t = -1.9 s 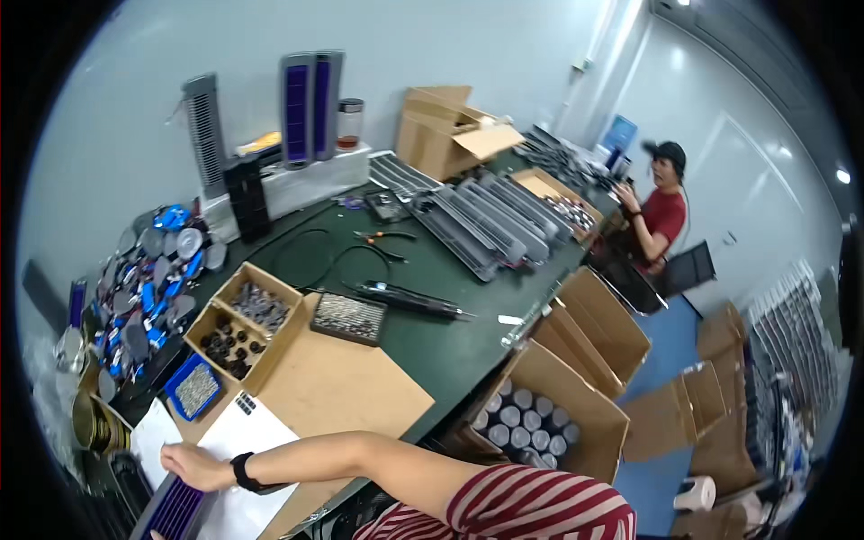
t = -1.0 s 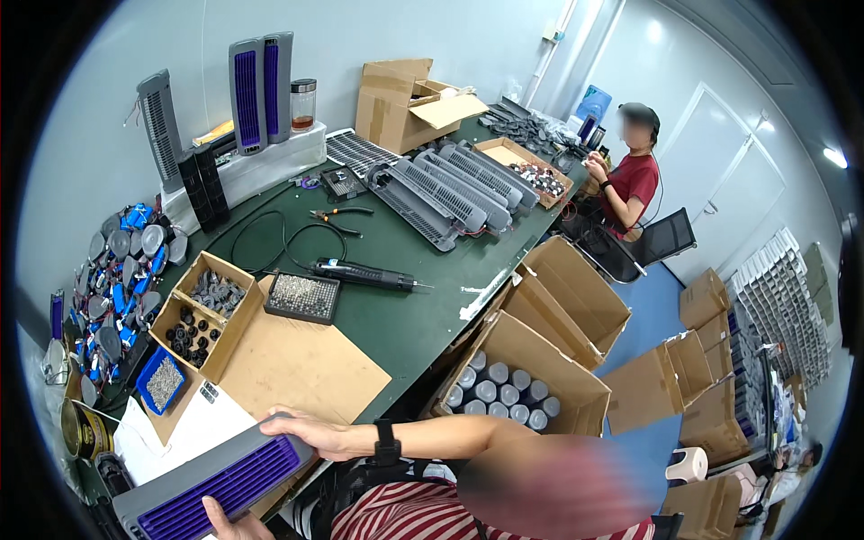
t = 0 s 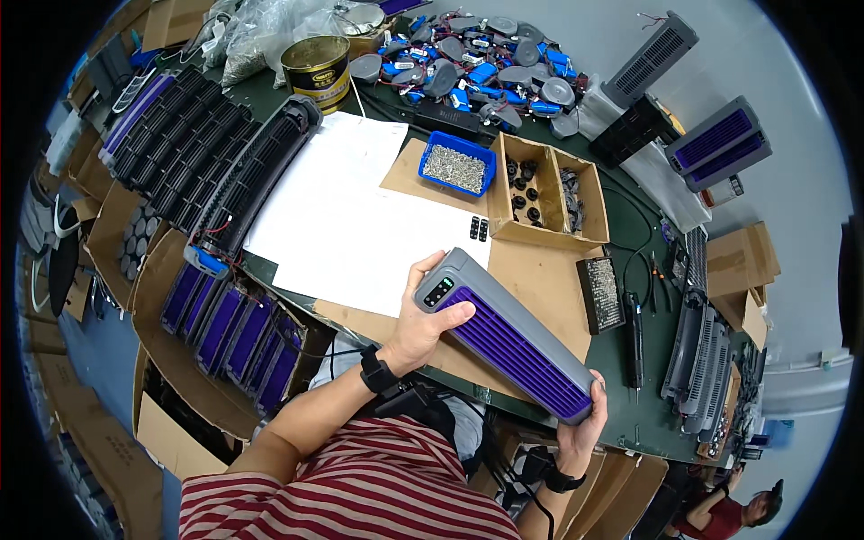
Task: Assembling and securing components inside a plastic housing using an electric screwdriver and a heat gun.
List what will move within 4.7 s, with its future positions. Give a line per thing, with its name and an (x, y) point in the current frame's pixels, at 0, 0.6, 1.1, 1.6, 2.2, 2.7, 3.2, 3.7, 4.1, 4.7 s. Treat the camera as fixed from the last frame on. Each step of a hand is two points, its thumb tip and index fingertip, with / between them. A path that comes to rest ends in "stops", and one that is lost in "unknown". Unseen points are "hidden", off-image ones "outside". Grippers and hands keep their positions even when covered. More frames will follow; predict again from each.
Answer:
grey and purple tower fan: (510, 335) (509, 340) (509, 340) (510, 342) (490, 340) (486, 289) (483, 321) (473, 314) stops
right hand: (598, 384)/(590, 373) (602, 385)/(592, 377) (604, 384)/(592, 377) (606, 384)/(591, 374) (533, 437)/(550, 360) (545, 360)/(578, 299) (553, 337)/(565, 286) (462, 174)/(465, 179) (464, 172)/(465, 178) (436, 239)/(430, 237)

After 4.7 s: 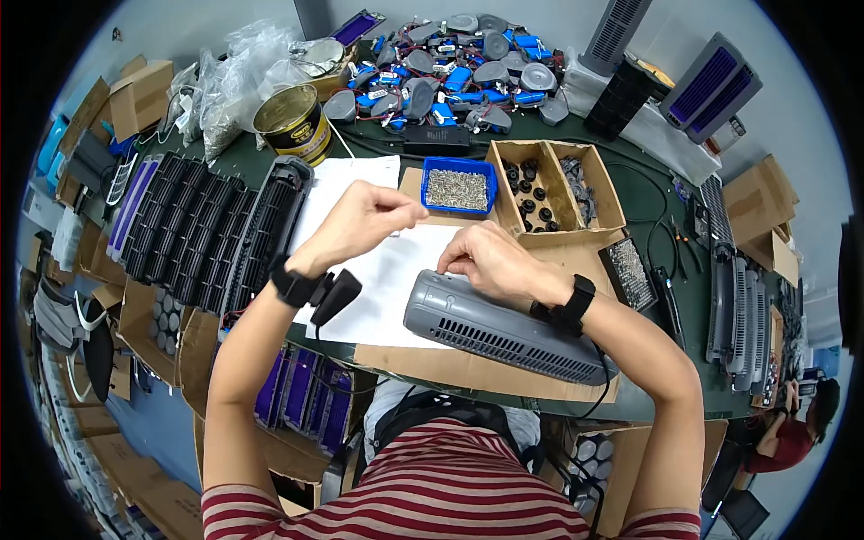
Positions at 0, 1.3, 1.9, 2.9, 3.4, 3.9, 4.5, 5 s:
left hand: (417, 214)/(417, 219) (426, 340)/(426, 330) (427, 331)/(422, 326) (425, 334)/(424, 332) (423, 324)/(416, 322) (432, 332)/(419, 331) (432, 338)/(412, 327) (436, 186)/(426, 178)
right hand: (453, 266)/(448, 265) (467, 271)/(449, 264) (472, 273)/(449, 266) (467, 270)/(453, 266) (466, 271)/(453, 267) (465, 272)/(452, 266) (468, 275)/(457, 267) (471, 188)/(472, 187)

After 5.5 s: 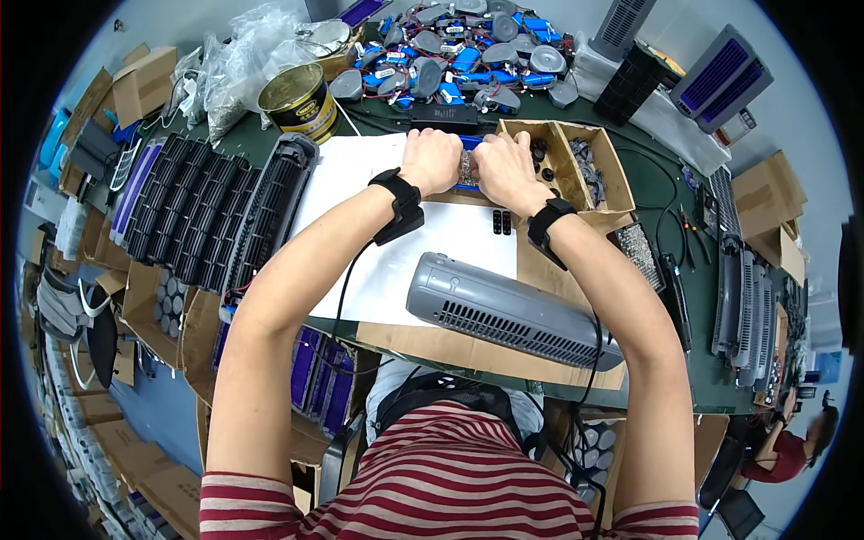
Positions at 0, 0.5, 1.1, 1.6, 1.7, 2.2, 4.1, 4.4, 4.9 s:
left hand: (450, 171)/(446, 163) (455, 168)/(446, 168) (488, 354)/(495, 349) (494, 351)/(500, 343) (496, 350)/(503, 341) (509, 351)/(505, 350) (449, 165)/(454, 165) (482, 193)/(502, 194) (591, 302)/(610, 298)
right hand: (481, 163)/(482, 168) (487, 173)/(483, 173) (580, 305)/(583, 299) (542, 279)/(547, 264) (541, 283)/(545, 266) (545, 279)/(541, 270) (494, 160)/(491, 160) (609, 234)/(600, 223) (597, 370)/(600, 365)

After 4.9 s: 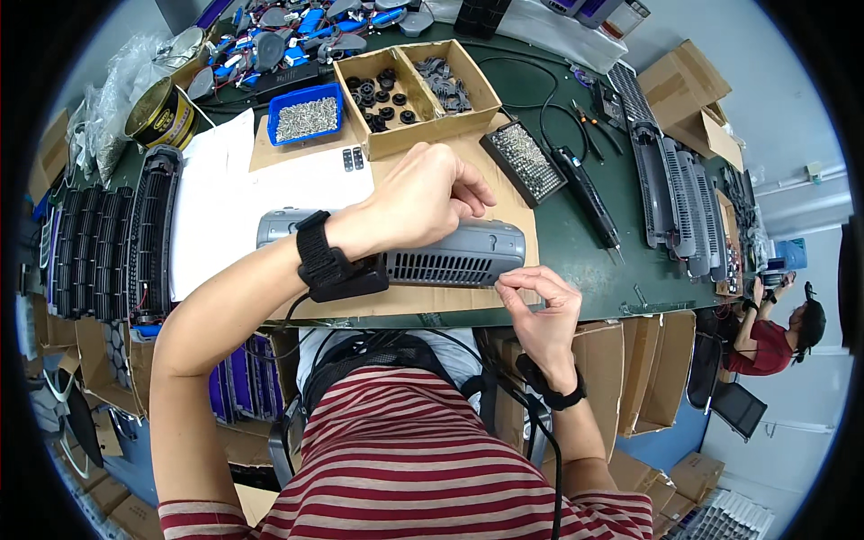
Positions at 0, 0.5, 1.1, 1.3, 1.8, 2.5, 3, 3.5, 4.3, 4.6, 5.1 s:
grey and purple tower fan: (398, 254) (398, 254) (398, 254) (398, 254) (392, 251) (388, 247) (390, 249) (390, 252) (390, 243) (383, 242) (393, 243)
black corded electric screwdriver: (587, 197) (587, 197) (587, 197) (587, 197) (587, 197) (625, 296) (586, 257) (577, 287) (562, 279) (497, 257) (450, 258)
left hand: (463, 208)/(487, 198) (477, 206)/(483, 191) (480, 214)/(491, 201) (479, 214)/(491, 207) (476, 233)/(481, 211) (433, 262)/(481, 214) (449, 259)/(485, 219) (459, 262)/(483, 222) (369, 281)/(400, 199) (337, 259)/(365, 201) (350, 246)/(365, 203)
right hand: (502, 285)/(502, 278) (486, 285)/(498, 285) (484, 285)/(495, 286) (483, 286)/(495, 286) (575, 203)/(582, 199) (690, 373)/(637, 244) (653, 316)/(569, 217) (589, 282)/(556, 253) (671, 365)/(566, 208) (597, 345)/(467, 197) (488, 315)/(405, 210)

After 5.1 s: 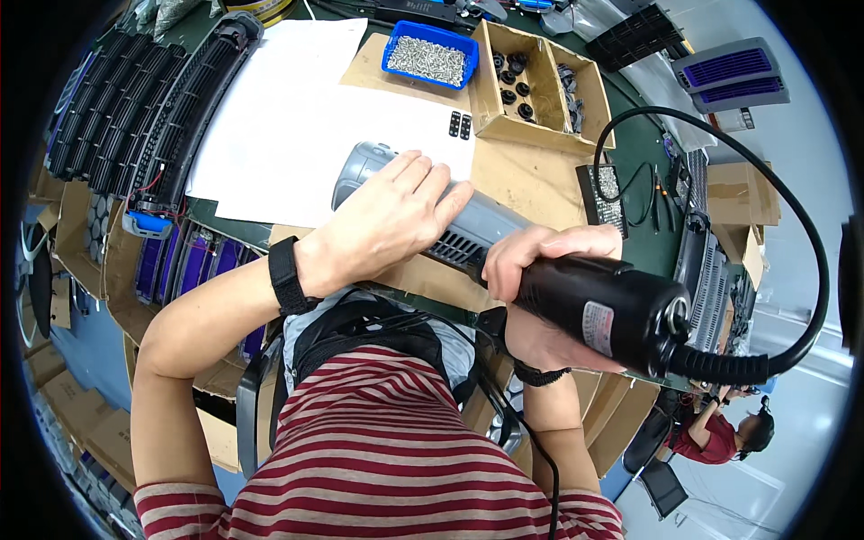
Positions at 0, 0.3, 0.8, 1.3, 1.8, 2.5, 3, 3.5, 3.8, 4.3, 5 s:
grey and purple tower fan: (459, 227) (462, 226) (434, 209) (429, 236) (421, 230) (443, 233) (436, 209) (453, 224) (448, 228) (445, 230) (442, 239)
black corded electric screwdriver: (587, 304) (576, 305) (548, 284) (361, 186) (369, 213) (680, 226) (667, 231) (653, 236) (706, 253) (607, 126) (621, 130)
left hand: (424, 215)/(460, 179) (429, 211)/(461, 181) (341, 215)/(407, 147) (366, 217)/(403, 156) (377, 222)/(410, 166) (458, 289)/(501, 208) (450, 267)/(455, 232) (451, 271)/(470, 229) (392, 265)/(430, 166) (368, 254)/(406, 177) (357, 249)/(396, 167)
right hand: (633, 381)/(554, 231) (601, 369)/(524, 253) (669, 403)/(566, 158) (499, 301)/(390, 125) (383, 228)/(366, 151) (731, 258)/(682, 183) (660, 256)/(634, 204) (693, 253)/(651, 193) (748, 316)/(707, 192) (595, 101)/(527, 97) (586, 166)/(490, 96)

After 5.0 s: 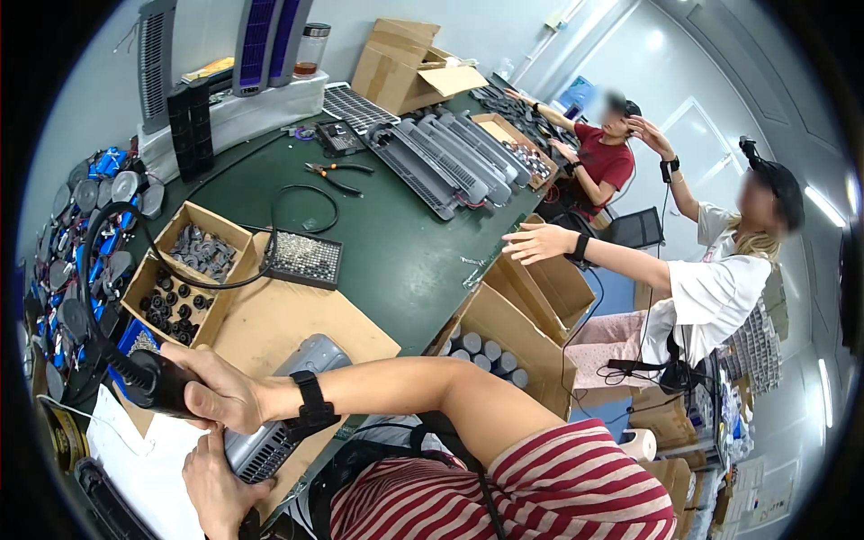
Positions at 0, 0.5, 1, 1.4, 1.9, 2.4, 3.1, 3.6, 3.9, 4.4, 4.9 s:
grey and purple tower fan: (285, 409) (282, 405) (253, 448) (251, 451) (259, 442) (266, 436) (263, 417) (264, 409) (264, 406) (420, 351) (579, 325)
black corded electric screwdriver: (169, 386) (171, 404) (113, 462) (103, 496) (113, 521) (106, 400) (402, 248) (417, 246) stops
left hand: (265, 487)/(212, 431) (269, 487)/(216, 428) (252, 499)/(184, 455) (258, 497)/(195, 456) (260, 499)/(200, 459) (263, 508)/(198, 461) (252, 504)/(177, 466) (210, 478)/(185, 491) (199, 482)/(171, 464) (224, 480)/(189, 453) (239, 487)/(206, 463)
right hand: (197, 404)/(161, 396) (197, 399)/(150, 381) (127, 343)/(95, 378) (95, 394)/(97, 406) (146, 477)/(135, 465) (142, 332)/(112, 315) (365, 256)/(368, 222) (331, 400)/(296, 333) (352, 407)/(320, 329) (511, 330)/(505, 280) (627, 324)/(639, 316)

